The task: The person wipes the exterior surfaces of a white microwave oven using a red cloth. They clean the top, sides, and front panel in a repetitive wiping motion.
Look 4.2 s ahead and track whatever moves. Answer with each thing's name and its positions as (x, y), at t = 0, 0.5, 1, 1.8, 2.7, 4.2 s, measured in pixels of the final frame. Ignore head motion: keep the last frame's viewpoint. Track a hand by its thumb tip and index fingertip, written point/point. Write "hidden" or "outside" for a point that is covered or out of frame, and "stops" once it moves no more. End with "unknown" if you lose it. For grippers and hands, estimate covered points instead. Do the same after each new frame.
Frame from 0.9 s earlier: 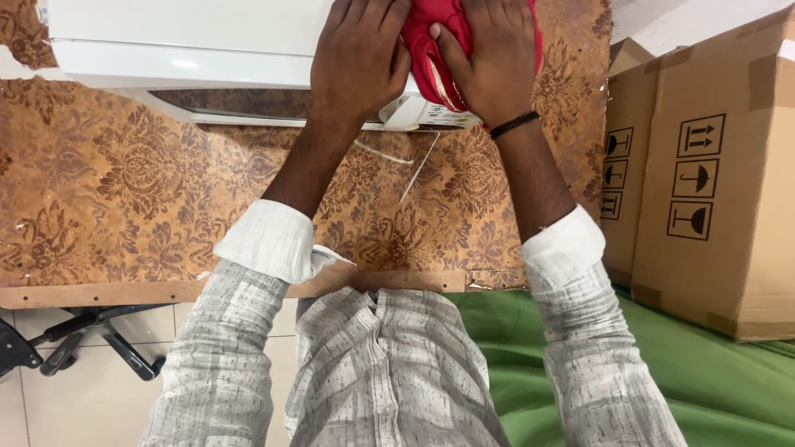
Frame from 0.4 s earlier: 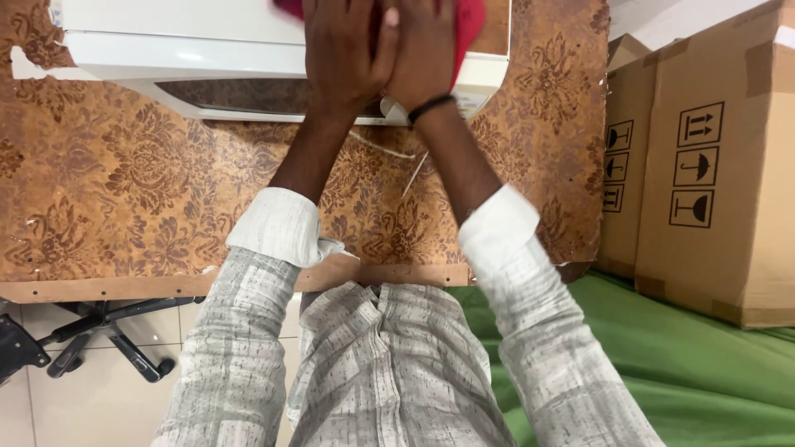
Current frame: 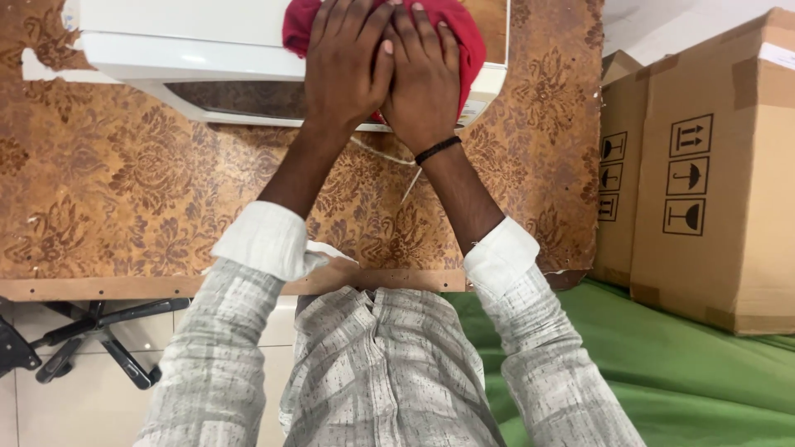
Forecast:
red cloth: (388, 50) (392, 51) (336, 41) (260, 30) outside (171, 28)
left hand: (388, 46)/(384, 7) (390, 52)/(379, 8) (327, 77)/(315, 21) (243, 54)/outside outside (138, 38)/outside
right hand: (384, 56)/(391, 18) (386, 63)/(391, 28) (330, 80)/(324, 39) (266, 82)/(257, 3) outside (136, 56)/outside

